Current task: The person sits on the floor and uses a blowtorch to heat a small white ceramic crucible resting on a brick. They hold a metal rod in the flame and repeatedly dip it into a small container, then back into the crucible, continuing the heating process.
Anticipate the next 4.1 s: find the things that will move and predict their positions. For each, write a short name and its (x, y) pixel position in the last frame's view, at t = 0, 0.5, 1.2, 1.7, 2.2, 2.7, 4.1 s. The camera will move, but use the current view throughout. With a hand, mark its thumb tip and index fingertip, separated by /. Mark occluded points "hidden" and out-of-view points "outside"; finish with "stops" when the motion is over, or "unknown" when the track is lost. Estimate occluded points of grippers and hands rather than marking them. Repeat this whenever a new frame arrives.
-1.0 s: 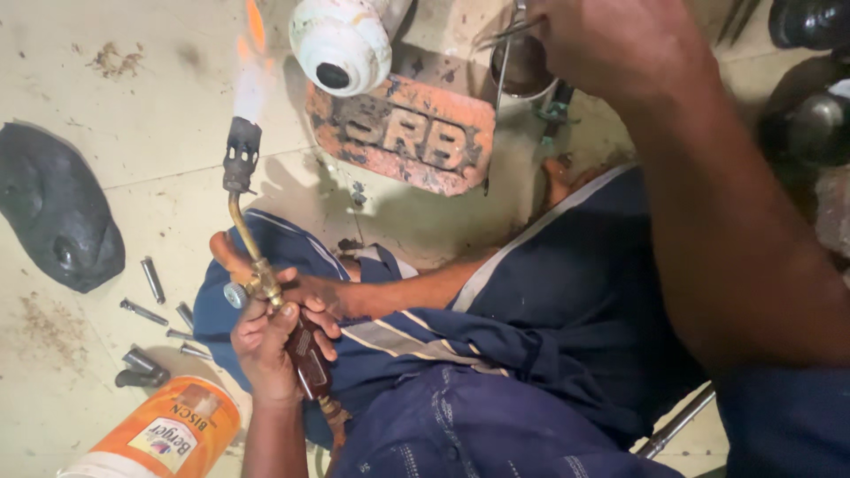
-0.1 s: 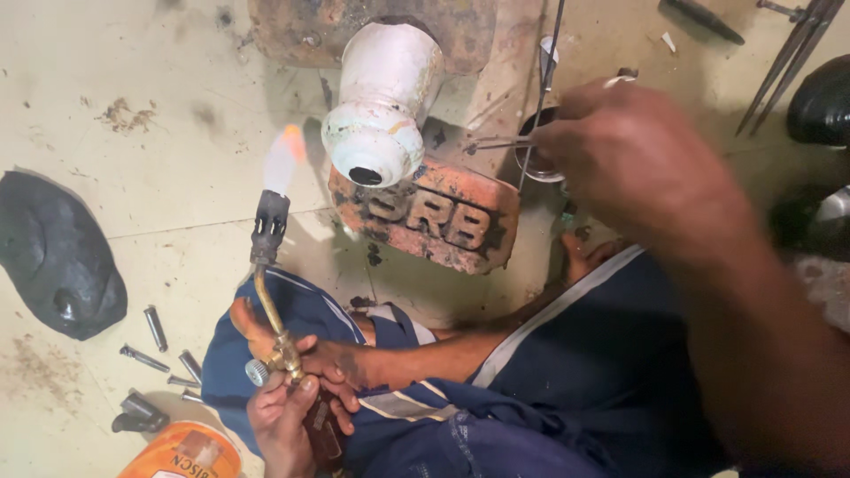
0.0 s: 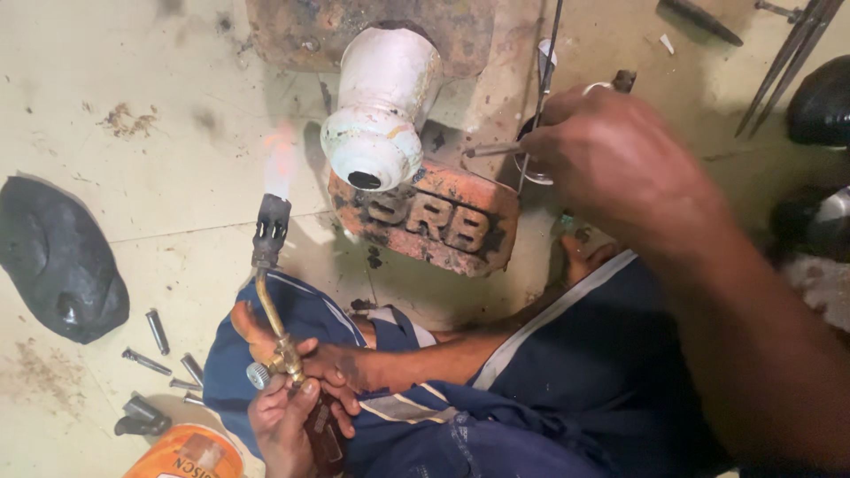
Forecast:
brass gas blowtorch: (284, 356) (280, 361) (284, 360) (287, 357) (278, 353) (280, 343) (246, 336)
metal tweezers: (502, 150) (628, 78) (611, 200) (599, 177) (631, 174) (614, 180) hidden
long thin metal rod: (542, 93) (542, 93) (542, 93) (542, 93) (542, 93) (542, 93) (595, 122)
left hand: (310, 382)/(310, 344) (303, 383)/(304, 343) (303, 377)/(305, 338) (307, 375)/(307, 335) (304, 374)/(305, 335) (306, 365)/(308, 330) (251, 382)/(261, 332)
right hand: (547, 159)/(529, 151) (659, 77)/(663, 56) (661, 204)/(672, 189) (631, 187)/(632, 174) (670, 184)/(674, 172) (646, 186)/(650, 179) (557, 230)/(568, 175)

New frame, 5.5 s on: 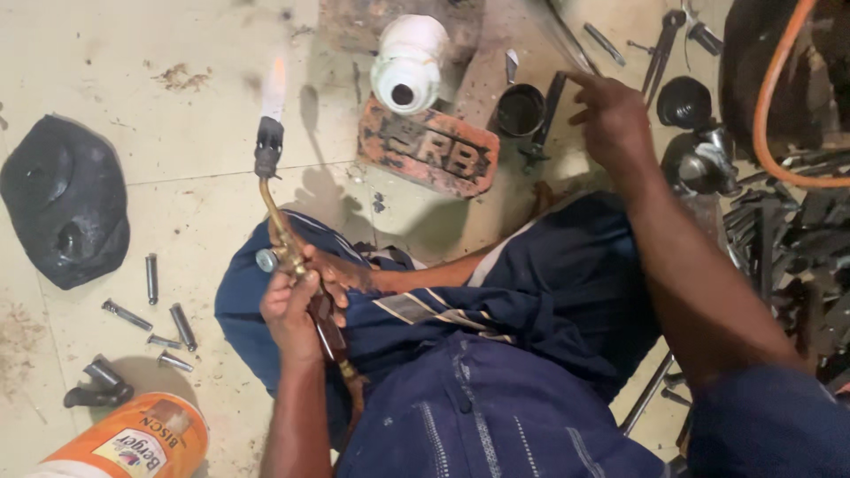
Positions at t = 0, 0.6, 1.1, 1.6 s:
metal tweezers: (576, 53) (593, 101) (533, 122) (536, 126)
long thin metal rod: (554, 21) (609, 98) stops
right hand: (593, 112)/(581, 76) (619, 128)/(609, 108) (553, 134)/(544, 134) (551, 134)/(548, 135)

